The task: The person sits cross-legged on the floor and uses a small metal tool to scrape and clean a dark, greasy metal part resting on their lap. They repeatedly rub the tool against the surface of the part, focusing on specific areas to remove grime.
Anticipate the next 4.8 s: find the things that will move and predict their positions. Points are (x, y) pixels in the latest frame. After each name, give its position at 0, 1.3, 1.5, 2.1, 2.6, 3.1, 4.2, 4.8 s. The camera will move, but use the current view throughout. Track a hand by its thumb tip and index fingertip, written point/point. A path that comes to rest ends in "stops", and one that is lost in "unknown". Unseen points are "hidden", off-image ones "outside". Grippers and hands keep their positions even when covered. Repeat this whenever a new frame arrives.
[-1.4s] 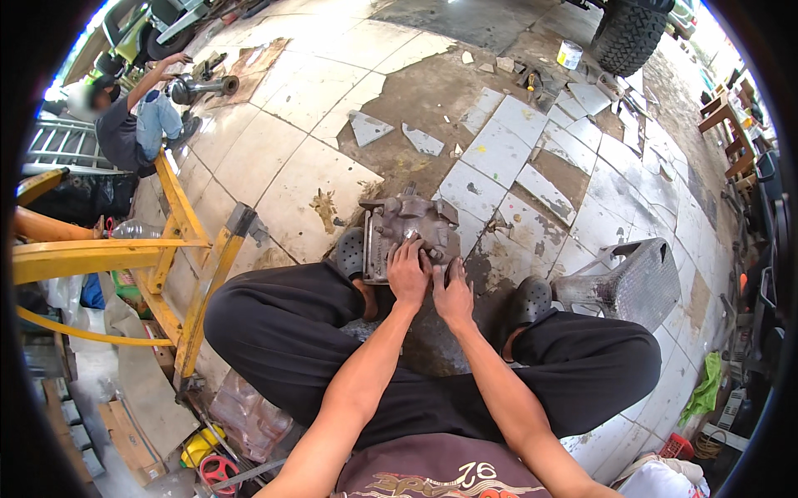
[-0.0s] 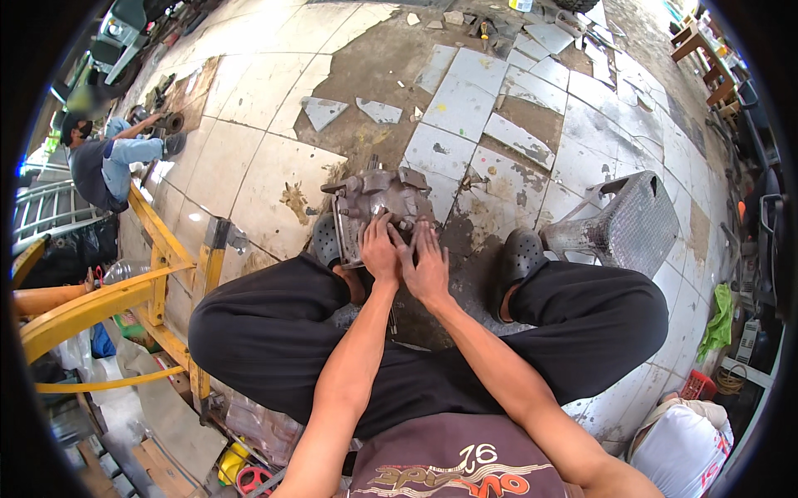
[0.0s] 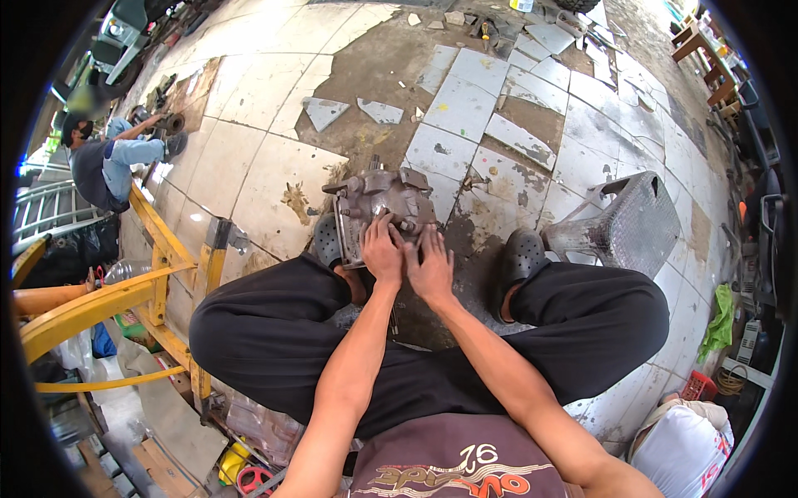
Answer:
small flat brown scraping tool: (420, 238) (436, 245) (433, 242) (438, 221) (447, 193) (426, 212) (440, 203) (434, 198)
right hand: (406, 247)/(429, 224) (434, 243)/(436, 239) (433, 243)/(434, 237) (440, 224)/(437, 211) (450, 204)/(438, 189) (439, 229)/(422, 212) (432, 218)/(441, 194) (427, 211)/(435, 199)

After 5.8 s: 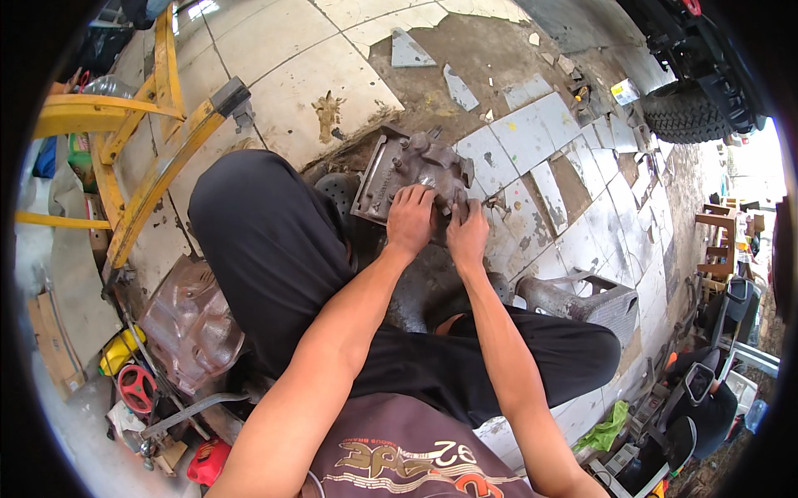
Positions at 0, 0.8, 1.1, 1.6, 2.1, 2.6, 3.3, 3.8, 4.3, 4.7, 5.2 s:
small flat brown scraping tool: (460, 205) (460, 212) (460, 198) (457, 194) (461, 198) (454, 191) (460, 209) (497, 175) (545, 225) (527, 203) (492, 219)
left hand: (431, 207)/(434, 193) (432, 206)/(434, 193) (432, 207)/(434, 195) (432, 209)/(434, 193) (432, 205)/(433, 191) (430, 205)/(431, 189) (431, 201)/(428, 188) (433, 198)/(433, 188) (448, 205)/(442, 186) (485, 261)/(469, 256) (425, 193)/(419, 178)
right hand: (456, 208)/(466, 198) (458, 212)/(467, 214) (457, 203)/(467, 199) (451, 202)/(458, 190) (452, 202)/(467, 200) (451, 199)/(463, 198) (453, 209)/(463, 220) (490, 176)/(502, 187) (546, 231)/(552, 219) (535, 217)/(539, 200) (490, 229)/(498, 230)

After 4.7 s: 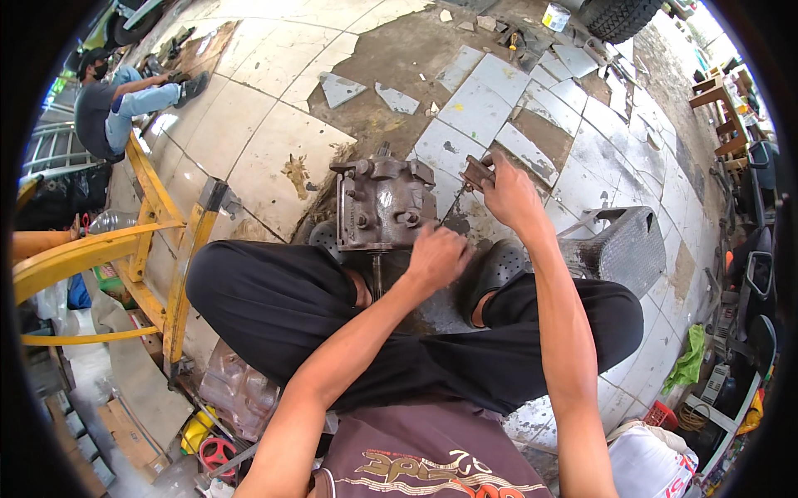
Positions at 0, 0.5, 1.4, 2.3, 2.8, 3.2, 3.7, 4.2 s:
small flat brown scraping tool: (478, 173) (462, 202) (457, 202) (452, 199) (439, 197) (433, 191) stops
left hand: (467, 244)/(452, 245) (391, 206)/(382, 195) (388, 212)/(383, 201) (370, 201)/(374, 173) (390, 231)/(394, 174) (385, 237)/(394, 179) unknown
right hand: (489, 182)/(489, 164) (462, 212)/(473, 209) (455, 205)/(463, 209) (444, 205)/(457, 208) (430, 201)/(450, 203) (426, 197)/(450, 201) (419, 193)/(443, 187) (419, 193)/(439, 182)

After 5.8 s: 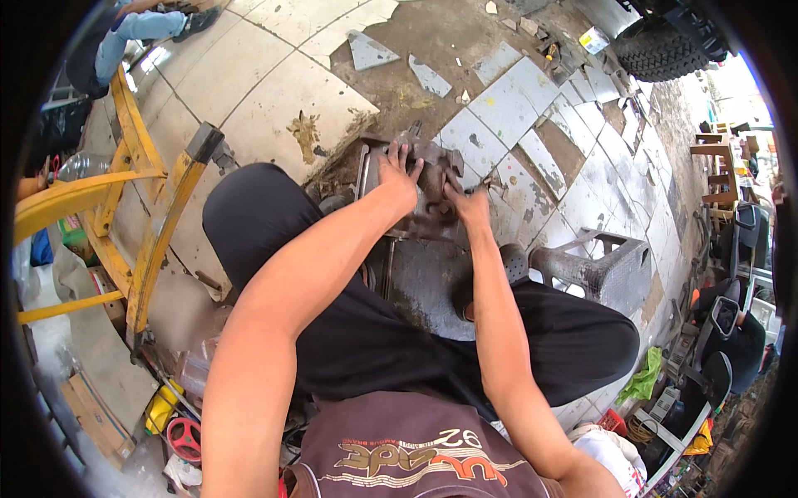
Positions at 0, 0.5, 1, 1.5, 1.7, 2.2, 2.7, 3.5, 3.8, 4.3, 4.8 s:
small flat brown scraping tool: (454, 183) (455, 163) (507, 185) (459, 206) (458, 209) (446, 208) (452, 214) (464, 210) (464, 211) (482, 210) (477, 212)
left hand: (406, 215)/(416, 160) (404, 211)/(422, 159) (417, 214)/(422, 161) (420, 177)/(377, 142) (420, 170)/(375, 140) (425, 179)/(393, 127) (430, 194)/(402, 131) (425, 218)/(423, 147) stops
right hand: (441, 182)/(464, 178) (452, 168)/(471, 179) (512, 187)/(518, 171) (460, 211)/(462, 196) (459, 217)/(456, 200) (443, 219)/(449, 199) (451, 218)/(455, 204) (477, 229)/(464, 203) (477, 231)/(466, 207) (484, 209)/(484, 200) (474, 216)/(477, 208)

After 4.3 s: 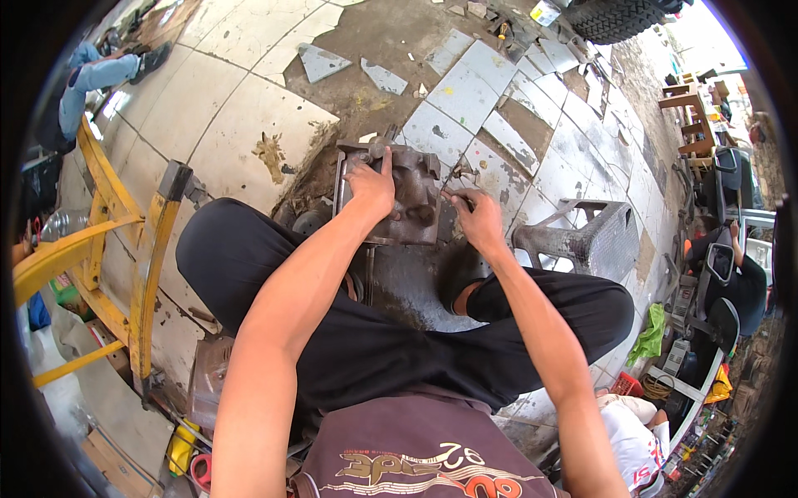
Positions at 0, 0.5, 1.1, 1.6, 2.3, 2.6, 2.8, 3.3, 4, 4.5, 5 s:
small flat brown scraping tool: (453, 199) (449, 201) (437, 195) (436, 197) (433, 187) (432, 185) (433, 195) (432, 190) (427, 186) (430, 190) (430, 193)
left hand: (396, 217)/(383, 145) (397, 218)/(383, 147) (396, 218)/(384, 144) (391, 211)/(385, 145) (386, 203)/(387, 144) (391, 210)/(386, 144) (390, 214)/(385, 144) (390, 211)/(386, 143) (390, 213)/(387, 143) (386, 213)/(386, 143) (392, 218)/(388, 143)
right hand: (454, 198)/(453, 188) (446, 206)/(448, 197) (437, 200)/(443, 195) (434, 198)/(438, 192) (435, 191)/(437, 186) (434, 192)/(432, 186) (435, 196)/(430, 191) (434, 188)/(430, 186) stops

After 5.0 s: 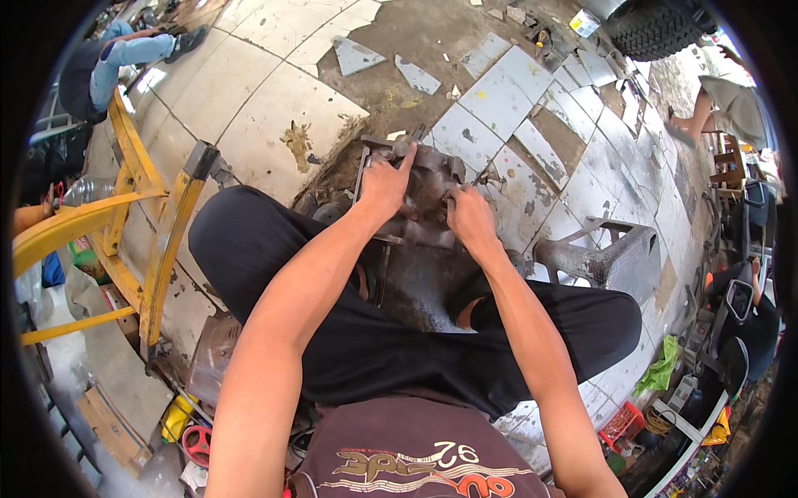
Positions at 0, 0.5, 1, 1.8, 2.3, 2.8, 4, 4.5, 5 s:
small flat brown scraping tool: (450, 197) (450, 190) (447, 186) (447, 178) (449, 189) (451, 197) stops

